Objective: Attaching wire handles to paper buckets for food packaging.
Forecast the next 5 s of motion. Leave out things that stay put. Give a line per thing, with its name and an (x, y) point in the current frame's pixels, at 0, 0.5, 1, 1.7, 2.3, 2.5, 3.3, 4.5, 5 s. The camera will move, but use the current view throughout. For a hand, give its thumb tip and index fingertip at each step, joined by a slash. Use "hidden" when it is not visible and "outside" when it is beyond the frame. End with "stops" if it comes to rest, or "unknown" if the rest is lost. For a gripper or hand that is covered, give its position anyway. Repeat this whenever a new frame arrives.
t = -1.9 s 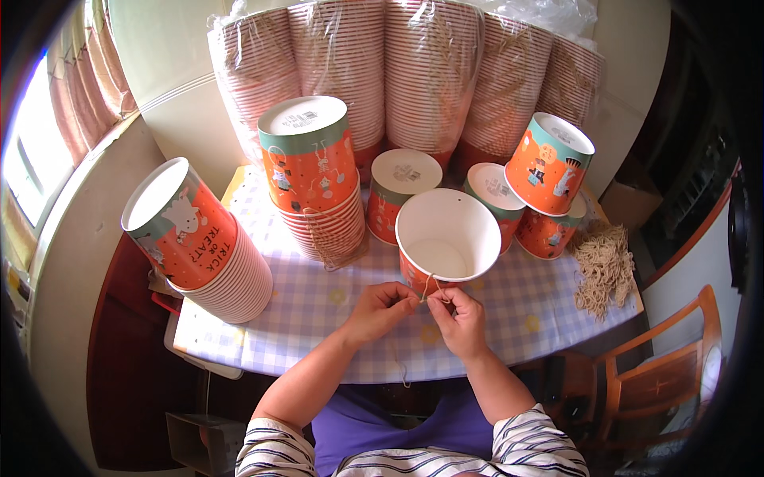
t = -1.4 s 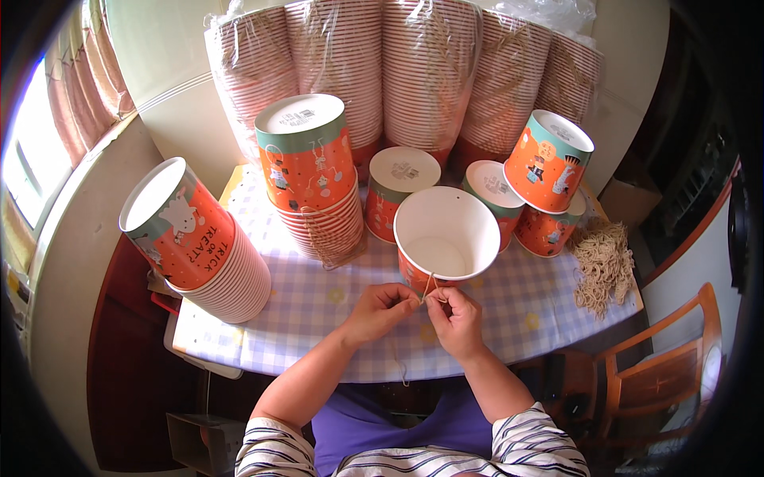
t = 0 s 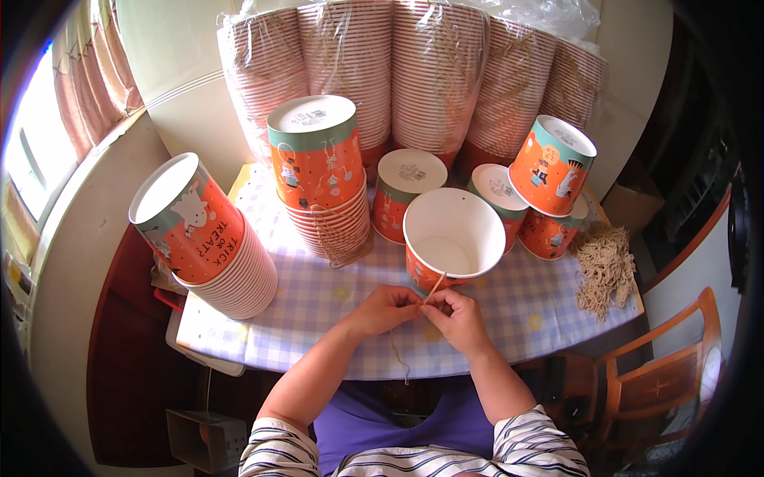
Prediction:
piece of tan twine: (424, 301) (430, 297) (436, 309) (449, 288) (439, 295) stops
left hand: (420, 310)/(422, 309) (421, 315)/(422, 317) (422, 338)/(425, 333) (437, 313)/(436, 311) (440, 314)/(441, 300) (435, 311)/(437, 297) (435, 300)/(433, 299) (440, 307)/(439, 308) (440, 309)/(440, 309)
right hand: (423, 308)/(426, 303) (427, 301)/(429, 300) (442, 290)/(443, 288) (447, 292)/(448, 289) (442, 299)/(439, 298) (438, 301)/(437, 299) (446, 296)/(446, 296) stops

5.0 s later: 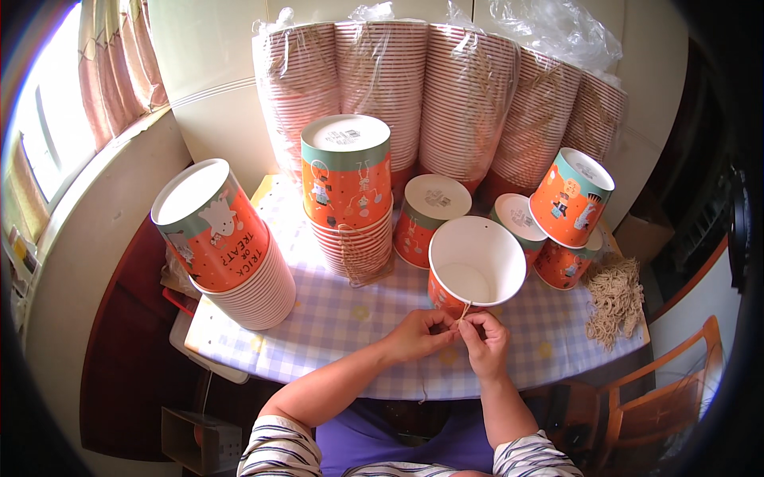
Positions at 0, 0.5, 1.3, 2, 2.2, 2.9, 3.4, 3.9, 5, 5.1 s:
left hand: (456, 333)/(456, 333) (455, 335)/(452, 336) (451, 336)/(448, 335) (451, 342)/(449, 335) (435, 309)/(439, 302) (458, 307)/(460, 301) (453, 307)/(468, 290) stops

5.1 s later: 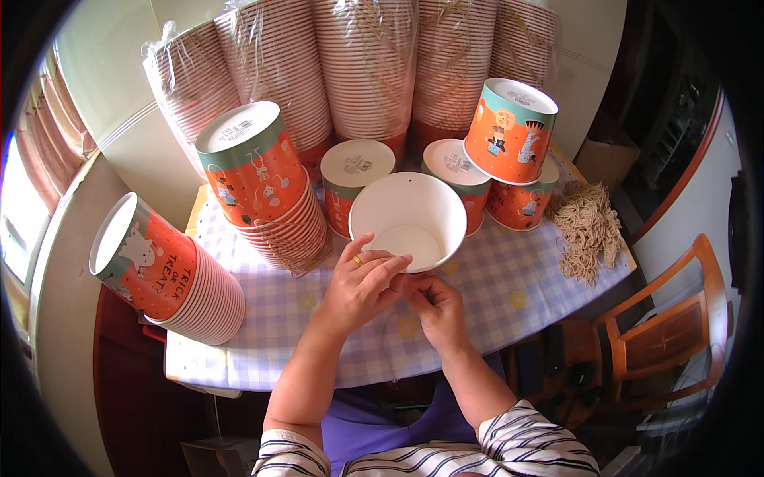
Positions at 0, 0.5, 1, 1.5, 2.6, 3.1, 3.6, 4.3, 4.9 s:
orange paper bucket with white interior: (407, 229) (408, 229) (412, 230) (412, 232) (441, 241) stops
piece of tan twine: (406, 281) (410, 278) (414, 281) (454, 282) (416, 331) (420, 329) (427, 323) (413, 328) (418, 324)
left hand: (399, 275)/(409, 257) (401, 275)/(409, 256) (381, 279)/(382, 257) (431, 335)/(442, 322) (406, 330)/(410, 340) (416, 331)/(413, 348) (413, 340)/(420, 342) (409, 335)/(408, 339) (411, 332)/(413, 328)
right hand: (407, 288)/(404, 286) (408, 287)/(405, 286) (416, 290)/(413, 288) (474, 289)/(460, 300) (492, 326)/(508, 308) (420, 335)/(420, 322) (440, 319)/(444, 316) (416, 336)/(412, 319) (423, 327)/(425, 323)

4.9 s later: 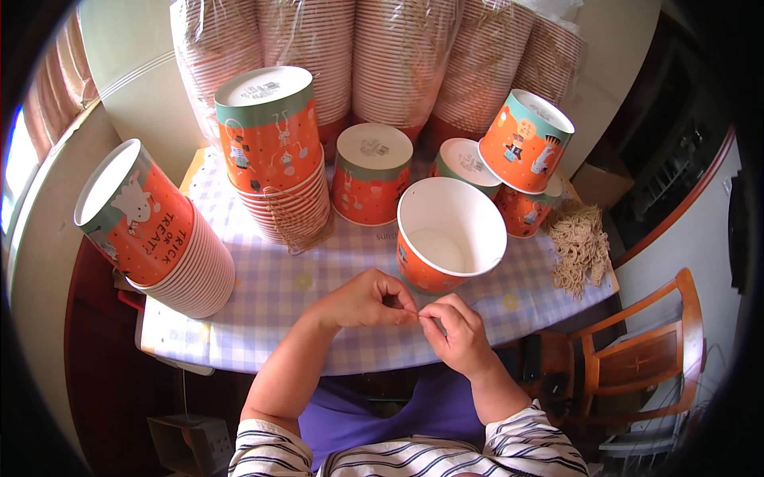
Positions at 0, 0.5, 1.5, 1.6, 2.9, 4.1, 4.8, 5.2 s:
orange paper bucket with white interior: (449, 235) (449, 235) (426, 258) (426, 258) (426, 258) (422, 233) stops
piece of tan twine: (419, 315) (501, 284) (386, 238) (386, 238) (378, 238) (421, 262) (369, 258) (365, 255)
left hand: (411, 322)/(412, 318) (391, 271)/(402, 268) (369, 240)/(372, 229) (369, 240)/(372, 229) (367, 242)/(371, 232) (368, 280)/(373, 281) (365, 244)/(371, 241) (370, 257)/(380, 253)
right hand: (423, 318)/(427, 314) (495, 231)/(498, 229) (400, 234)/(398, 234) (400, 235)/(399, 234) (390, 230)/(387, 232) (457, 273)/(464, 257) (381, 270)/(386, 262) (370, 253)/(375, 241)

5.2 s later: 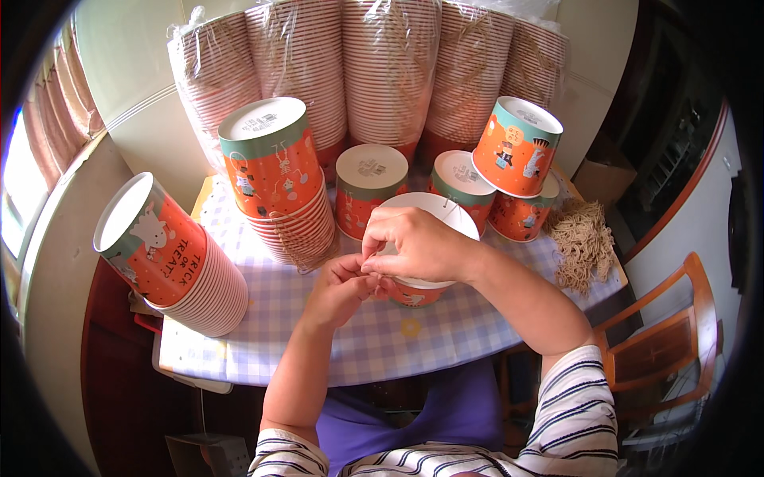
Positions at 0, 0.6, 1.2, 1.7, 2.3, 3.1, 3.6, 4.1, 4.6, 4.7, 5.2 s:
orange paper bucket with white interior: (421, 244) (422, 239) (422, 242) (419, 239) (398, 236) stops
piece of tan twine: (368, 270) (382, 260) (395, 266) (403, 259) (379, 242) (382, 247) (387, 243) (395, 242) stops
left hand: (372, 271)/(382, 267) (374, 267)/(379, 264) (385, 288)/(384, 279) (388, 290)/(382, 283) (373, 294)/(371, 292) (378, 290)/(379, 290) (379, 291)/(375, 287) (383, 292)/(379, 288) (381, 295)/(384, 289) (382, 295)/(385, 289) (375, 293)/(376, 290)
right hand: (372, 267)/(375, 256) (397, 277)/(400, 270) (408, 302)/(412, 301) (408, 291)/(411, 287) (395, 300)/(395, 292) (393, 293)/(386, 288) (395, 287)/(389, 282) stops

